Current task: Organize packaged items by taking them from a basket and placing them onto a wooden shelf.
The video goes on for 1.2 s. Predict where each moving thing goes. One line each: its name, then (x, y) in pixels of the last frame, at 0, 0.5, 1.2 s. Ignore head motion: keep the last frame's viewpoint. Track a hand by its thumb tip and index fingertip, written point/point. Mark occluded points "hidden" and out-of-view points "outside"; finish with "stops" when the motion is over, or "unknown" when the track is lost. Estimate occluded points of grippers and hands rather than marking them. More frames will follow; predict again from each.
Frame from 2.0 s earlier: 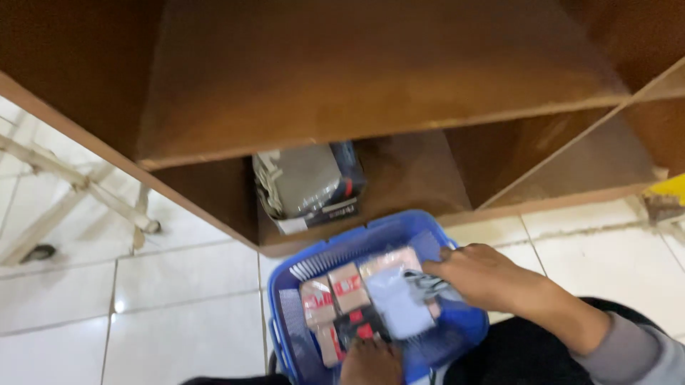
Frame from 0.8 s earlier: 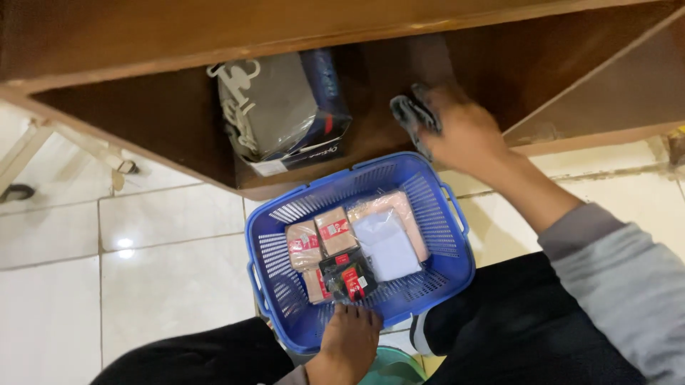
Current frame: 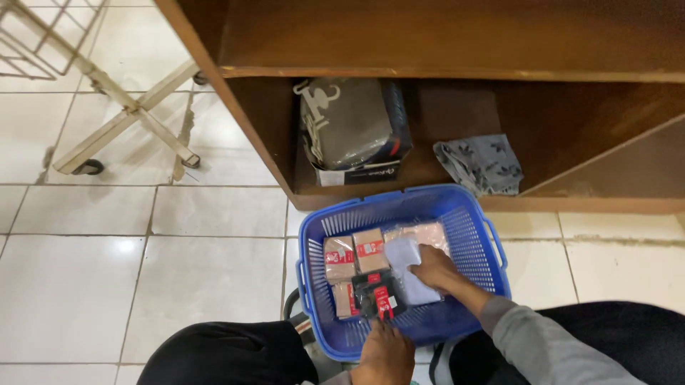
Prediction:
white cloth packet: (410, 269) (417, 232) (392, 264)
left hand: (406, 351)/(398, 337) (401, 290)/(369, 255) (362, 255)/(357, 223)
right hand: (410, 268)/(418, 254) (431, 233)/(424, 221) (446, 248)/(438, 220)

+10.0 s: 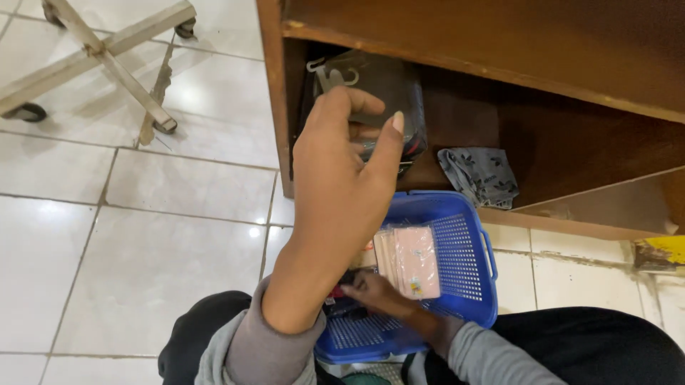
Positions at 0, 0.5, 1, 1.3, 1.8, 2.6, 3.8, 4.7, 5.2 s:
pink cloth packet: (412, 262) (405, 258) (409, 260) (467, 262) (487, 237) (554, 139) outside outside outside
left hand: (399, 119)/(379, 109) (361, 96)/(350, 93) (380, 108)/(372, 110) (460, 177)/(412, 137) (471, 201)/(445, 197) (498, 121)/(481, 109) (463, 136)/(449, 140) (472, 163)/(445, 153) (397, 92)/(374, 92)
right hand: (349, 285)/(356, 282) (411, 263)/(434, 247) (404, 262)/(408, 240) (441, 268)/(418, 224) (502, 241)/(479, 204) (609, 150)/(597, 113) outside outside outside

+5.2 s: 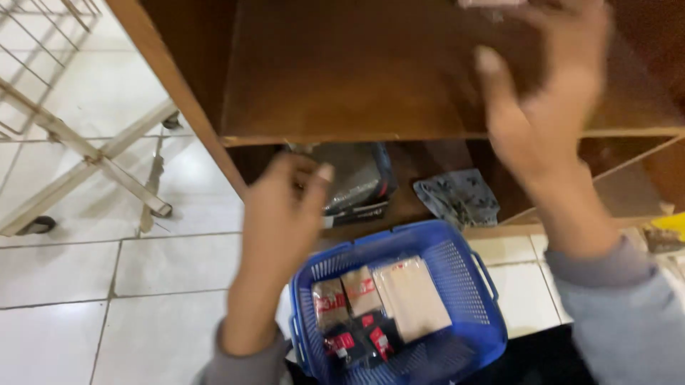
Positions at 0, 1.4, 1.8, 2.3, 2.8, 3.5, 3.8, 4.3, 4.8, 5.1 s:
flat beige packet with red label: (411, 298) (397, 304) (403, 272) (413, 258) (430, 226) (404, 53) (391, 47) outside outside (358, 36)
left hand: (328, 174)/(313, 174) (308, 175)/(303, 178) (350, 197)/(341, 199) (385, 231)/(378, 229) (365, 203)/(376, 202) (385, 200)/(373, 214) (404, 216)/(382, 219) (410, 237)/(385, 219) (407, 239)/(383, 216) (414, 247)/(390, 220)
right hand: (493, 65)/(525, 28) (400, 302)/(402, 278) (415, 282)/(402, 259) (440, 264)/(425, 237) (478, 236)/(463, 217) (448, 37)/(466, 7) (377, 107)/(373, 57) outside outside (390, 83)/(390, 38)

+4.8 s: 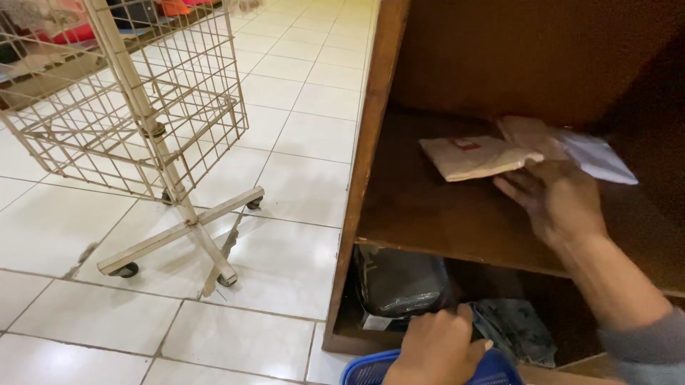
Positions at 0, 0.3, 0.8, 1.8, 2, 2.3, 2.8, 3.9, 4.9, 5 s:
flat beige packet with red label: (476, 156) (457, 182) (461, 151) (474, 137) stops
left hand: (489, 351)/(462, 325) (495, 361)/(468, 330) (492, 370)/(463, 338) (478, 346)/(458, 316) (463, 343)/(453, 326) (454, 357)/(436, 345) outside outside (507, 344)/(506, 337) (504, 343)/(504, 335)
right hand: (538, 165)/(532, 153) (492, 221)/(493, 192) (446, 185)/(450, 166) (462, 175)/(469, 148) (493, 323)/(494, 291) outside outside/(559, 384) outside/(545, 369) (609, 328)/(570, 330) (609, 328)/(563, 333)

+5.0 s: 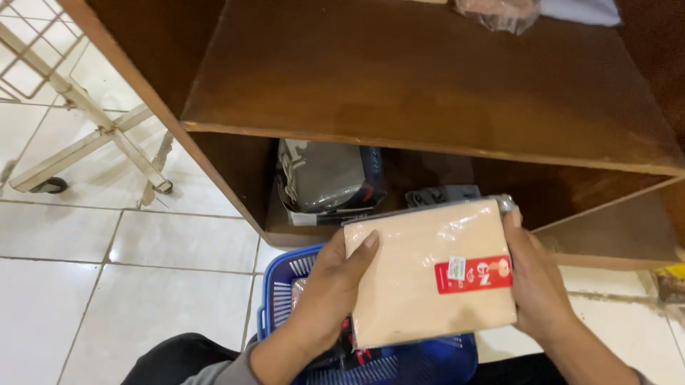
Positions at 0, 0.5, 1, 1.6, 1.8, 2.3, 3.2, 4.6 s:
flat beige packet with red label: (431, 272) (389, 232) (139, 166) (152, 130) (186, 77) outside outside outside
left hand: (376, 238)/(390, 229) (319, 227)/(342, 202) (221, 224)/(217, 162) (215, 214)/(235, 164) (237, 196)/(261, 166) (326, 205)/(329, 194) (353, 212)/(349, 206) (376, 297)/(368, 283)
right hand: (513, 214)/(470, 222) (515, 270)/(486, 238) (389, 304)/(375, 284) (273, 205)/(235, 152) (269, 137)/(236, 98) (289, 41)/(256, 10) (310, 25)/outside (509, 330)/(495, 278)

